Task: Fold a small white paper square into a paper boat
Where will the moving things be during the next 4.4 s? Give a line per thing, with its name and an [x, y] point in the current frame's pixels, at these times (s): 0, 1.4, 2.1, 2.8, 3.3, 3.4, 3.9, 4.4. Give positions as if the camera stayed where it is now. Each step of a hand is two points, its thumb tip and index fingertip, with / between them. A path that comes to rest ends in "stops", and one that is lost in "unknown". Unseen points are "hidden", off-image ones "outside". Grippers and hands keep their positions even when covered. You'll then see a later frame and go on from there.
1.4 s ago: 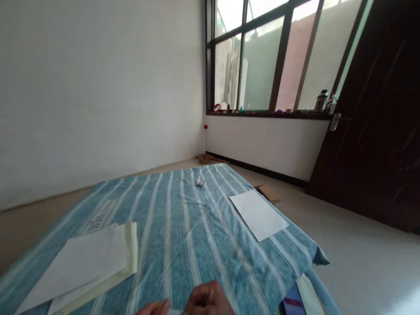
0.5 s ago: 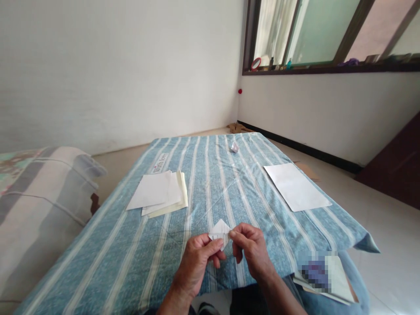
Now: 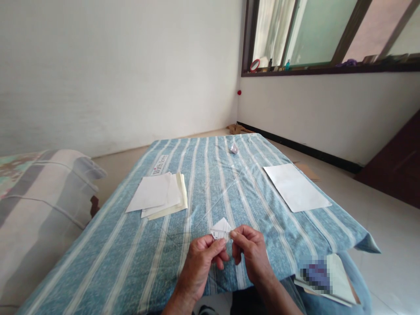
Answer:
small white folded paper: [221, 230] [216, 234] [215, 237] [217, 239] [219, 240] [218, 241] [216, 245] [218, 237]
left hand: [227, 238]/[226, 252] [220, 232]/[219, 244] [223, 240]/[223, 248] [220, 235]/[221, 243] [218, 232]/[216, 242] [217, 231]/[216, 242] [224, 231]/[222, 238] [225, 219]/[223, 228]
right hand: [231, 231]/[234, 243] [223, 239]/[225, 251] [224, 240]/[226, 253] [225, 239]/[229, 252] [225, 239]/[229, 251] [225, 240]/[229, 253] [222, 242]/[228, 255] [224, 233]/[229, 246]

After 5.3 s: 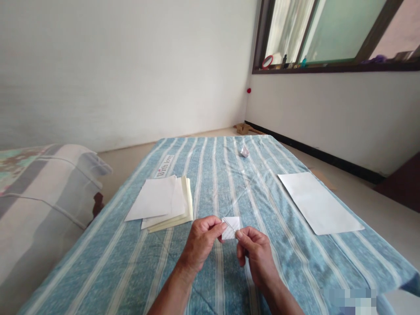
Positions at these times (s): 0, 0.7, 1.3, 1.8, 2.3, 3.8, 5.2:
small white folded paper: [230, 227] [217, 194] [217, 199] [217, 202] [218, 204] [218, 199] [218, 200]
left hand: [227, 222]/[224, 238] [213, 198]/[213, 205] [215, 201]/[217, 205] [215, 202]/[216, 207] [214, 201]/[215, 206] [211, 197]/[212, 196] [217, 199]/[214, 195]
right hand: [238, 230]/[239, 243] [219, 196]/[218, 191] [220, 196]/[216, 200] [220, 197]/[220, 202] [221, 197]/[222, 202] [225, 190]/[223, 193] [222, 192]/[222, 197]

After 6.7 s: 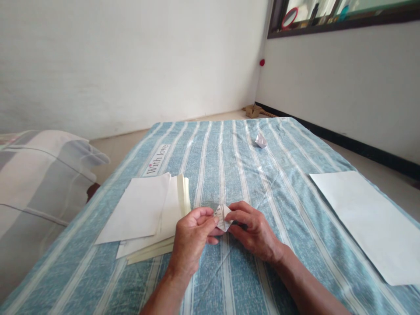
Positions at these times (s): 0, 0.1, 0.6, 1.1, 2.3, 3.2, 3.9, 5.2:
small white folded paper: [223, 218] [222, 219] [225, 221] [225, 224] [225, 227] [225, 225] [224, 235] [224, 219]
left hand: [220, 216]/[215, 213] [220, 218]/[216, 215] [218, 230]/[224, 235] [221, 224]/[221, 235] [218, 226]/[215, 232] [218, 222]/[217, 224] [219, 235]/[216, 237] [212, 218]/[213, 217]
right hand: [233, 226]/[224, 225] [233, 225]/[227, 227] [234, 227]/[229, 229] [230, 222]/[230, 228] [228, 222]/[236, 223] [232, 218]/[233, 218] [230, 239]/[228, 241] [238, 215]/[236, 216]

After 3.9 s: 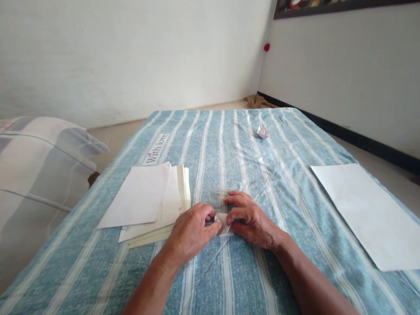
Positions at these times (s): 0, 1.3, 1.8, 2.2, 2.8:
small white folded paper: [222, 223] [224, 207] [224, 200] [223, 203] [221, 207]
left hand: [218, 223]/[215, 224] [211, 206]/[212, 205] [209, 200]/[209, 201] [211, 203]/[213, 202] [214, 205]/[217, 205]
right hand: [229, 226]/[227, 229] [237, 204]/[236, 205] [241, 199]/[242, 201] [237, 207]/[235, 193] [232, 216]/[227, 218]

